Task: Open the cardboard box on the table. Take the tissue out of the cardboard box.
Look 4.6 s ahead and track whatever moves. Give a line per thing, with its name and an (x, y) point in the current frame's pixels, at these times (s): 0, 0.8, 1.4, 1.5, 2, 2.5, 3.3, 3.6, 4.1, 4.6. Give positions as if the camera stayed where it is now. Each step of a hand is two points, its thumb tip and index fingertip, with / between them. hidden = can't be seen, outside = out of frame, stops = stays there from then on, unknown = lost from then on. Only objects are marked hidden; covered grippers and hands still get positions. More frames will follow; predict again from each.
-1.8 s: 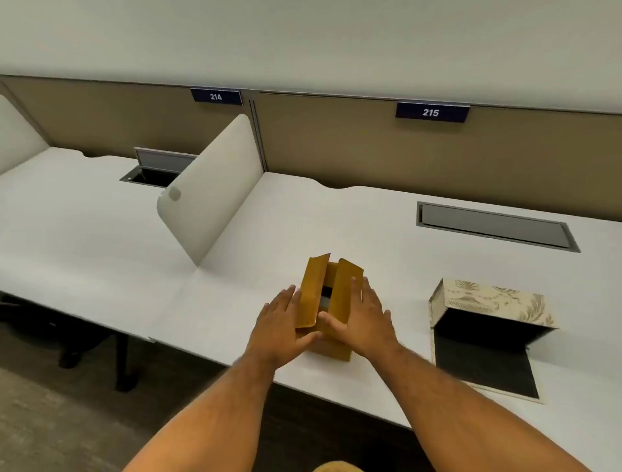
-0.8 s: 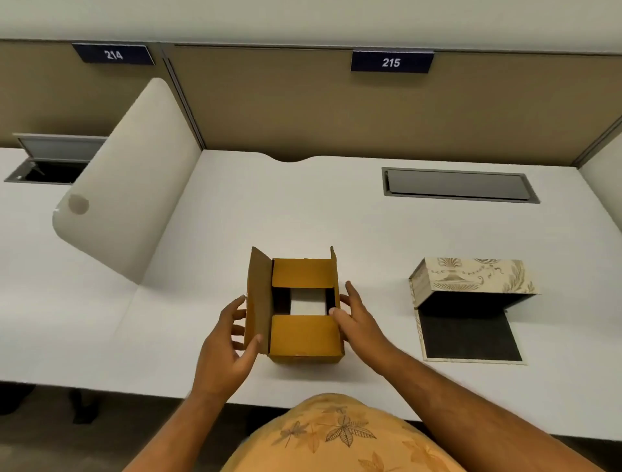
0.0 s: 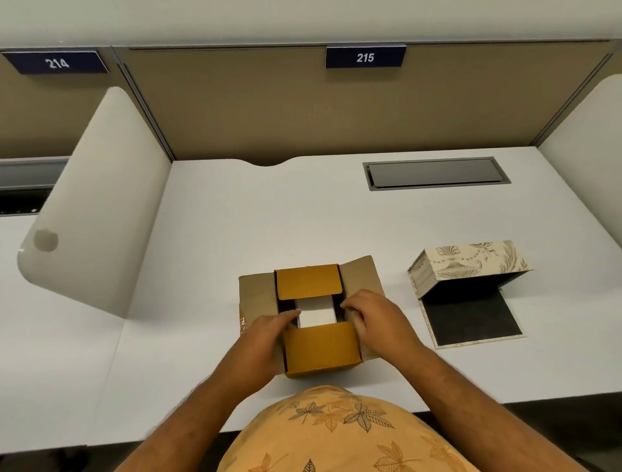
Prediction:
stack of white tissues: (317, 314) (317, 314) (317, 314) (317, 314) (319, 319) (317, 321) (324, 318) (321, 313) (323, 305) (344, 305)
left hand: (287, 358)/(301, 310) (309, 374)/(325, 355) (321, 348)/(304, 305) (326, 340)/(310, 300) (322, 326)/(306, 308) (312, 323)/(297, 317) (320, 316)/(311, 313) (322, 313)/(309, 302) (332, 308)/(308, 278) (354, 309)/(338, 251)
right hand: (352, 310)/(340, 304) (323, 315)/(320, 293) (312, 283)/(313, 254) (315, 290)/(317, 261) (316, 300)/(328, 307) (313, 300)/(322, 308) (310, 298)/(321, 307) (307, 297)/(318, 299) (313, 282)/(323, 269) (338, 253)/(365, 226)

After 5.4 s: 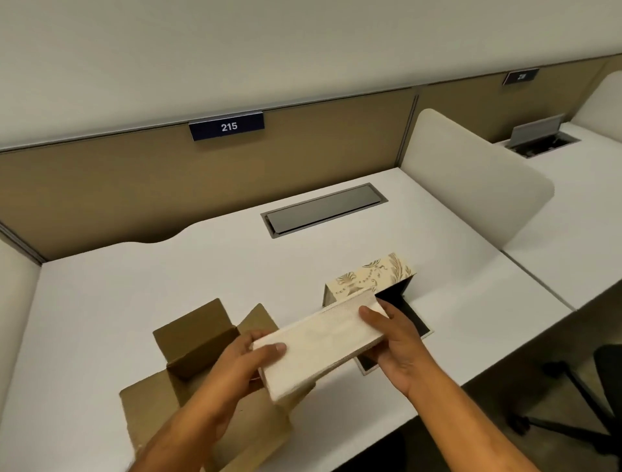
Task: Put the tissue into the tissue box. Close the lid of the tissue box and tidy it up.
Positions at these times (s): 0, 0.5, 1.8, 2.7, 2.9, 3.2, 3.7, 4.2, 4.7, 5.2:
stack of white tissues: (322, 345) (409, 314) (393, 310) (393, 308) (392, 307) (392, 307) (401, 307) (401, 307) (401, 307) hidden
cream floral tissue box: (373, 291) (373, 291) (373, 291) (373, 291) (373, 291) (373, 291) (373, 291) (375, 297) (384, 306) (388, 316)
left hand: (284, 353)/(279, 338) (375, 325)/(357, 305) (365, 335)/(343, 329) (365, 341)/(347, 326) (370, 351)/(345, 326) (370, 350)/(345, 327) (345, 320)/(335, 315) (332, 296)/(331, 294) (343, 315)/(343, 314) (357, 353)/(360, 351)
right hand: (356, 317)/(357, 301) (426, 307)/(414, 285) (408, 304)/(406, 292) (412, 293)/(406, 290) (411, 293)/(405, 290) (410, 292)/(405, 291) (419, 280)/(411, 280) (409, 263)/(409, 267) (423, 278)/(423, 280) (439, 311)/(440, 310)

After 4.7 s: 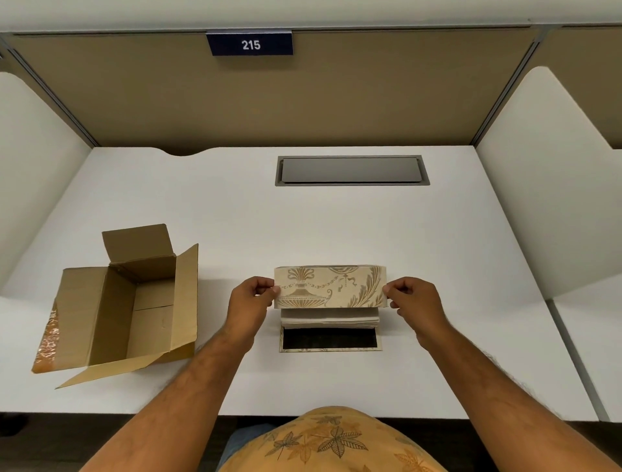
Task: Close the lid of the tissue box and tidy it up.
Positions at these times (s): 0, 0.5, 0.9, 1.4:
cream floral tissue box: (330, 299) (331, 311) (332, 321) (333, 322)
left hand: (274, 289)/(274, 288) (272, 331)/(275, 331) (279, 355)/(279, 352) (281, 361)/(279, 353)
right hand: (387, 289)/(385, 291) (388, 333)/(388, 333) (388, 353)/(390, 353) (386, 357)/(386, 352)

